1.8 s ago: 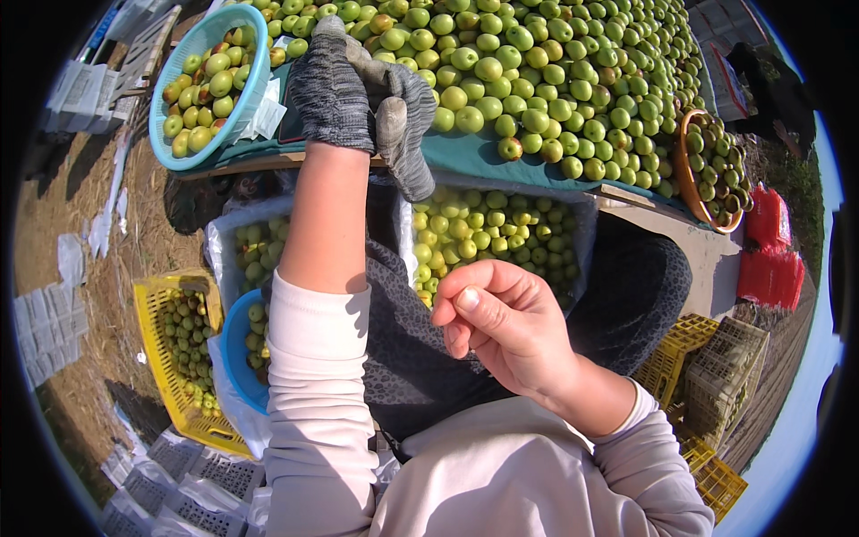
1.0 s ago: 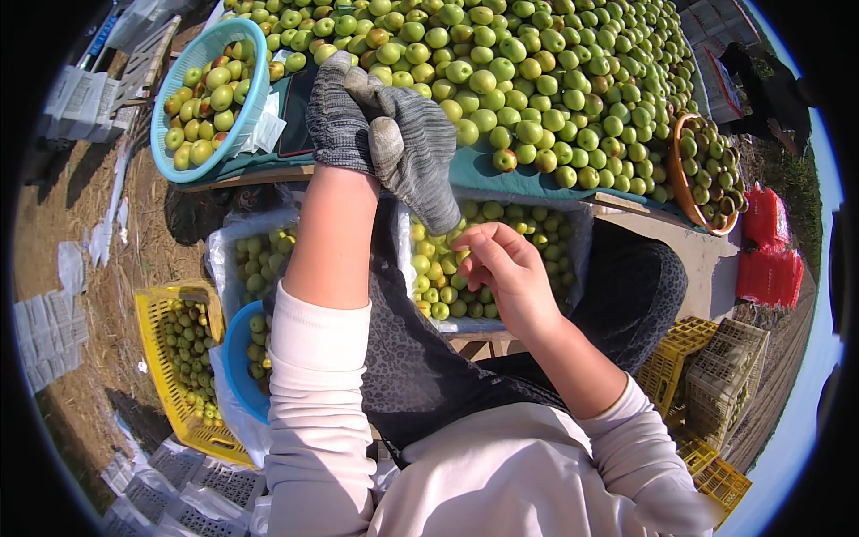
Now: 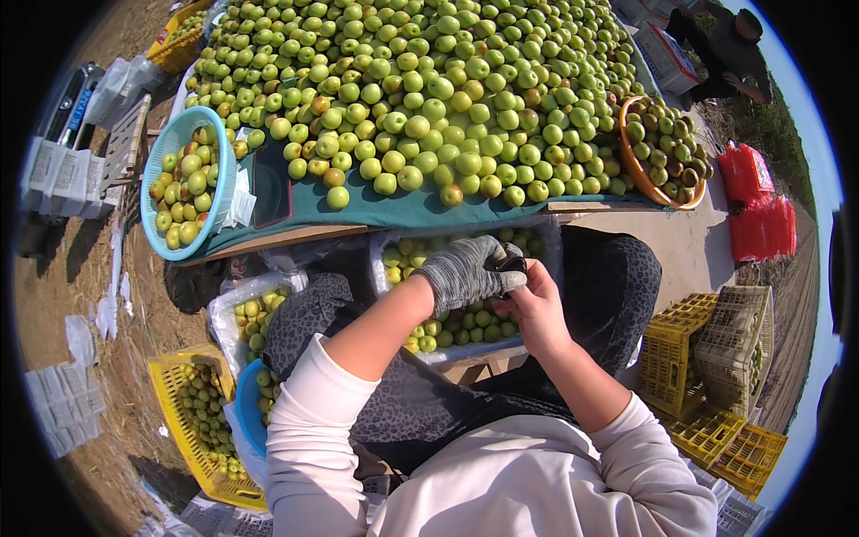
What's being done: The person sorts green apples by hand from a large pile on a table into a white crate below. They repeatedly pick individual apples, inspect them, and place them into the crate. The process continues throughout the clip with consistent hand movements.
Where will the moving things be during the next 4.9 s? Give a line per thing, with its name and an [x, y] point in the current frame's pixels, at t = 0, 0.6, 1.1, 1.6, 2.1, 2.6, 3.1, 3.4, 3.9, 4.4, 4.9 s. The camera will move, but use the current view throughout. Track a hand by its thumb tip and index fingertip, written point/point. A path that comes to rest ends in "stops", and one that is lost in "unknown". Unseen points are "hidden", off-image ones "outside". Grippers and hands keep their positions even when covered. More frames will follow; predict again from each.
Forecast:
gray knit work glove: [507, 263] [483, 231] [482, 224] [484, 223] [491, 225] [493, 251] [512, 243] [502, 264] [523, 267] hidden hidden
left hand: [518, 276]/[497, 266] [484, 228]/[482, 221] [492, 221]/[485, 215] [493, 219]/[481, 212] [497, 221]/[496, 217] [495, 243]/[494, 245] [524, 287]/[519, 279] [522, 307]/[524, 301] [537, 343]/[533, 339] [527, 291]/[529, 283] [489, 211]/[495, 212]
right hand: [507, 275]/[507, 268] [730, 470]/[671, 485] [504, 488]/[493, 490] outside [492, 313]/[479, 317] [506, 281]/[503, 271] [514, 237]/[495, 229] [501, 242]/[473, 246] [513, 232]/[480, 229] [515, 203]/[506, 203] [598, 169]/[608, 162]

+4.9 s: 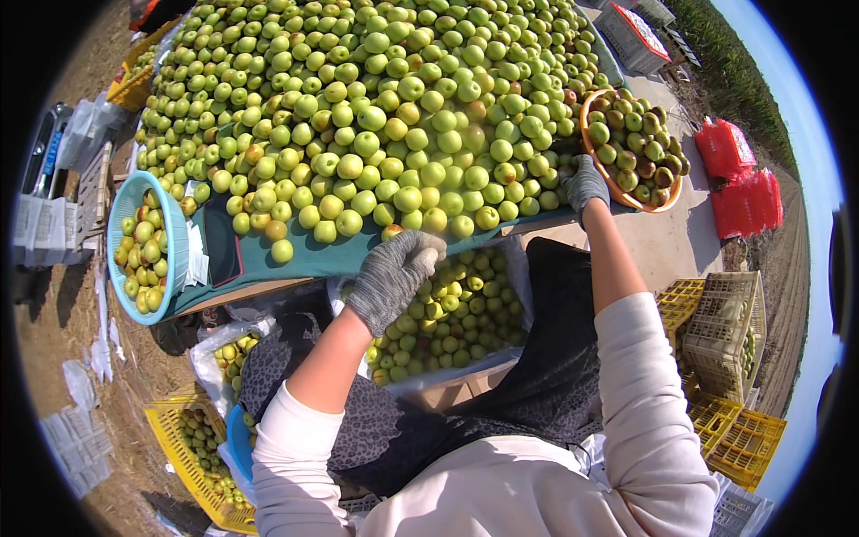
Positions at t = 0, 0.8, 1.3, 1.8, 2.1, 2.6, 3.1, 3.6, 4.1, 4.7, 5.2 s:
yellowish apple: hidden [427, 241] [209, 334] hidden hidden hidden hidden hidden hidden hidden hidden
yellow-green apple: hidden hidden hidden hidden hidden hidden hidden hidden [421, 60] [320, 148] [303, 131]
left hand: [431, 252]/[439, 252] [434, 256]/[426, 213] [226, 319]/[218, 315] [257, 375]/[246, 367] [207, 353]/[207, 354] [666, 471]/[653, 467] [407, 177]/[385, 198] [392, 146]/[366, 168] [381, 132]/[367, 154] [308, 128]/[323, 130] [273, 121]/[305, 106]
right hand: [561, 174]/[573, 165] [448, 210]/[414, 224] [467, 198]/[444, 206] [468, 195]/[449, 203] [476, 188]/[458, 192] [486, 179]/[468, 183] [457, 171]/[448, 154] [421, 66]/[417, 63] [402, 64]/[406, 61] [419, 2]/outside [428, 18]/[430, 7]

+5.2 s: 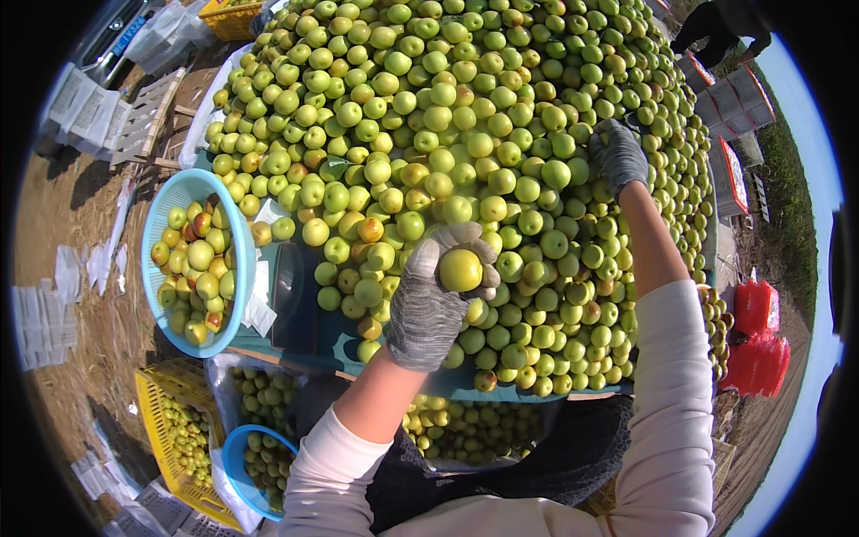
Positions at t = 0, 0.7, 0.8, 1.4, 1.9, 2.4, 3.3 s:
yellow-green apple: [460, 270] [471, 302] [470, 303] [193, 271] hidden hidden hidden
green apple: hidden [522, 243] [493, 264] [215, 269] hidden hidden hidden
left hand: [427, 234]/[470, 232] [488, 266]/[493, 250] [474, 257]/[486, 246] [179, 283]/[191, 237] [202, 240]/[218, 224] [390, 227]/[412, 230] [408, 239]/[432, 239]
right hand: [597, 139]/[602, 125] [574, 202]/[506, 203] [560, 218]/[492, 208] [599, 184]/[612, 160] [598, 189]/[608, 174] [638, 159]/[654, 151] [640, 160]/[642, 142]

